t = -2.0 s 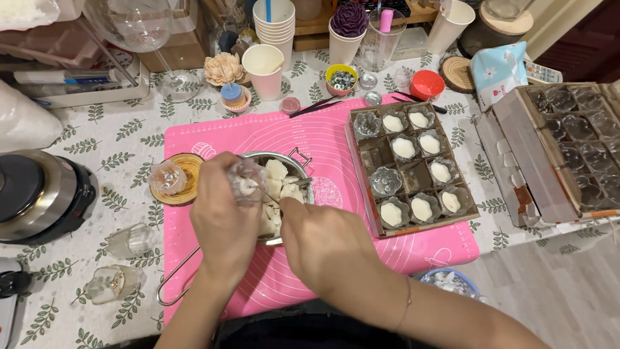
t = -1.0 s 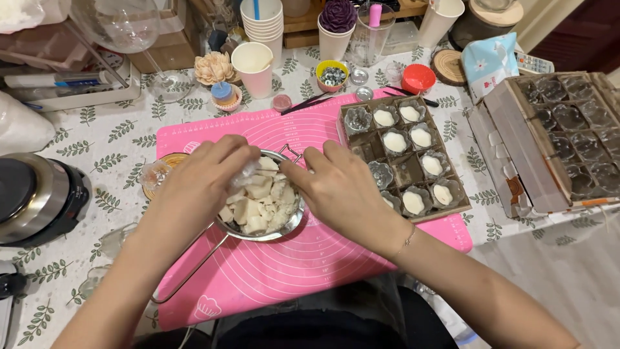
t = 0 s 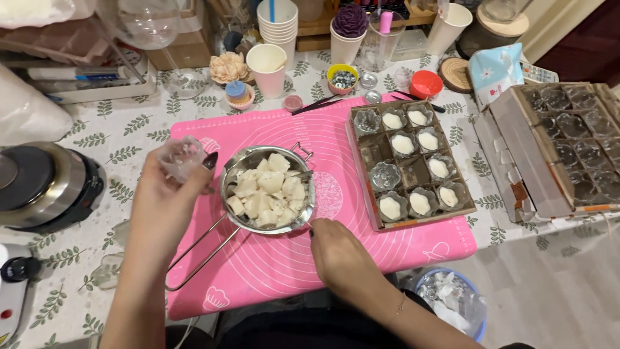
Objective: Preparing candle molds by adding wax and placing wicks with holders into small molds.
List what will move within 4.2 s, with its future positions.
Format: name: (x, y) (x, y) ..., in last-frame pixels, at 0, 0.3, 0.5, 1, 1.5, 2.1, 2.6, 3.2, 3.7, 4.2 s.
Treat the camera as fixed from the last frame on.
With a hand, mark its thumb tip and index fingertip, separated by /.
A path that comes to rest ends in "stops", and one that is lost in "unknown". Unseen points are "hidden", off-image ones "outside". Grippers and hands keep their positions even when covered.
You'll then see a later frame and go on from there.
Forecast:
clear flower-shaped glass cup: (182, 159) (134, 174) (134, 170) (158, 166) stops
gold spoon with white handle: (311, 208) (311, 210) (311, 210) (310, 211) (393, 202) (495, 191) (490, 191) (468, 191) (469, 183) (343, 138)
clear flower-shaped glass cup: (403, 144) (403, 144) (403, 144) (403, 144) (403, 144) (403, 144) (403, 139) (411, 135) (407, 161) (332, 182)
white wax chunk: (403, 144) (403, 144) (403, 144) (403, 144) (403, 144) (403, 144) (404, 139) (415, 136) (413, 161) (334, 184)
left hand: (206, 172)/(186, 146) (163, 182)/(127, 161) (155, 183)/(115, 159) (174, 179)/(141, 150) (343, 189)/(333, 137) (420, 146)/(405, 107) (418, 149)/(389, 102) (418, 149)/(400, 90) (430, 173)/(399, 109) (356, 203)/(328, 153)
right hand: (316, 240)/(316, 234) (317, 242)/(321, 237) (319, 239)/(323, 233) (321, 238)/(322, 232) (387, 197)/(384, 188) (485, 221)/(475, 219) (480, 221)/(470, 221) (465, 221)/(455, 216) (463, 212)/(451, 206) (358, 171)/(342, 161)

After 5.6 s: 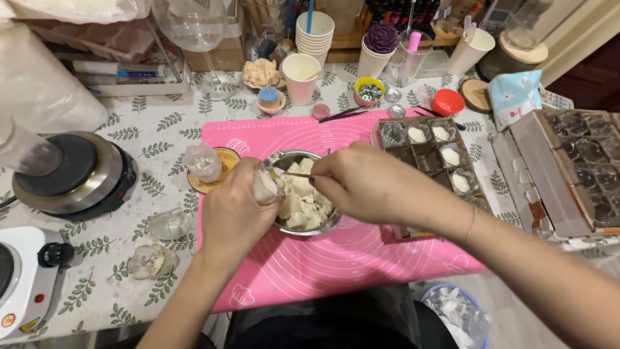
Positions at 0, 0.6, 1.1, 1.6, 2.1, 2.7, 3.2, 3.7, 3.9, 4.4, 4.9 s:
gold spoon with white handle: (295, 174) (302, 176) (293, 169) (298, 175) (334, 168) (348, 181) (356, 204) stops
clear flower-shaped glass cup: (267, 185) (275, 189) (266, 167) (270, 174) (269, 174) (263, 181) (259, 189) (261, 192) (257, 188) (248, 190) (233, 196)
white wax chunk: (268, 184) (274, 189) (363, 304) (363, 304) (363, 304) (363, 304) (363, 304) (349, 310) (361, 314) (333, 203) (277, 184)
left hand: (280, 192)/(261, 171) (291, 202)/(278, 174) (279, 177)/(264, 156) (285, 183)/(272, 163) (286, 190)/(273, 157) (281, 196)/(263, 164) (277, 200)/(256, 174) (282, 203)/(259, 175) (278, 198)/(254, 176) (271, 201)/(245, 171) (255, 205)/(229, 180)
right hand: (319, 182)/(330, 191) (323, 176)/(322, 184) (317, 175)/(315, 188) (325, 177)/(320, 171) (361, 177)/(349, 166) (365, 194)/(355, 176) (341, 249)/(353, 248) (356, 327)/(356, 303) (371, 330)/(368, 310) (350, 211)/(341, 197) (277, 176)/(279, 170)

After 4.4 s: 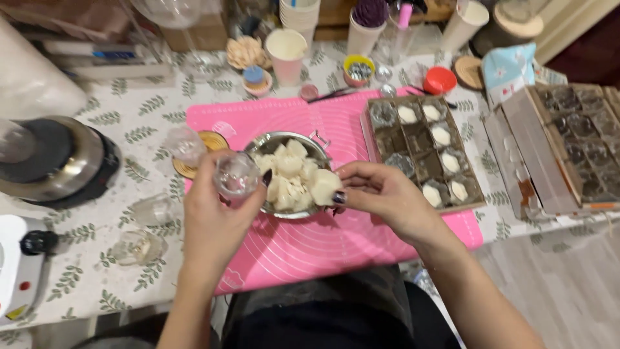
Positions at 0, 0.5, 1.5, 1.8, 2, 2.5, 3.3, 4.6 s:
gold spoon with white handle: (350, 187) (350, 187) (340, 179) (343, 169) (309, 175) (306, 173) (295, 163) (298, 168)
clear flower-shaped glass cup: (236, 175) (221, 182) (240, 185) (252, 184) (269, 186) (278, 182) (271, 171) (272, 175)
white wax chunk: (325, 187) (269, 168) (265, 160) stops
left hand: (261, 186)/(233, 155) (245, 190)/(216, 165) (265, 194)/(240, 169) (273, 191)/(250, 167) (287, 191)/(260, 167) (297, 191)/(267, 162) (289, 182)/(271, 151) (289, 177)/(274, 150)
right hand: (343, 194)/(334, 181) (267, 160)/(270, 154) (356, 199)/(355, 187) (359, 187)/(357, 175) (337, 198)/(331, 181) (339, 210)/(326, 178) (331, 190)/(322, 176) (339, 203)/(317, 164)

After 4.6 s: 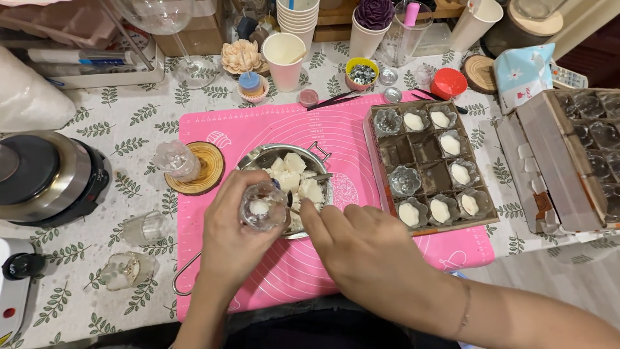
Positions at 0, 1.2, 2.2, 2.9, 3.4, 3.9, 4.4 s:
gold spoon with white handle: (289, 208) (288, 197) (310, 183) (500, 234) (515, 239) (525, 236) (516, 242)
clear flower-shaped glass cup: (263, 207) (265, 192) (255, 172) (410, 148) (409, 149) (402, 148) (396, 147)
left hand: (282, 208)/(265, 180) (283, 195)/(254, 168) (246, 177)/(271, 147) (428, 169)/(425, 128) (441, 171)/(428, 124) (481, 137)/(520, 101) (434, 125)/(455, 75)
right hand: (336, 243)/(311, 200) (320, 229)/(309, 197) (353, 204)/(338, 180) (503, 267)/(494, 244) (524, 278)/(514, 255) (534, 270)/(522, 247) (523, 276)/(516, 259)

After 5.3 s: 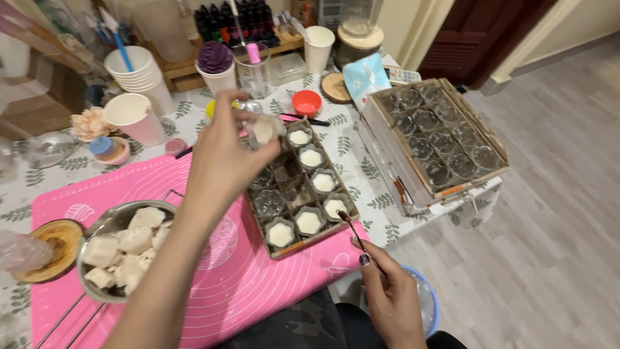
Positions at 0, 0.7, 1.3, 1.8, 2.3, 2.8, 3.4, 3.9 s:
gold spoon with white handle: (356, 234) (211, 242) (55, 307) (48, 277) (41, 267) (27, 263) (37, 263) (63, 273)
flower-shaped glass cup with wax: (264, 130) (121, 249) (113, 277) (119, 264) (111, 265) (82, 272) (75, 262) (96, 266)
left hand: (272, 144)/(240, 98) (102, 270)/(79, 244) (68, 299)/(24, 288) (85, 282)/(41, 264) (88, 276)/(48, 257) (69, 272)/(29, 256) (56, 263)/(4, 254) (66, 268)/(21, 253)
right hand: (362, 263)/(357, 243) (238, 276)/(232, 258) (100, 339)/(84, 317) (83, 287)/(98, 278) (60, 265)/(89, 263) (50, 262)/(83, 264) (88, 292)/(65, 260) (118, 293)/(93, 262)

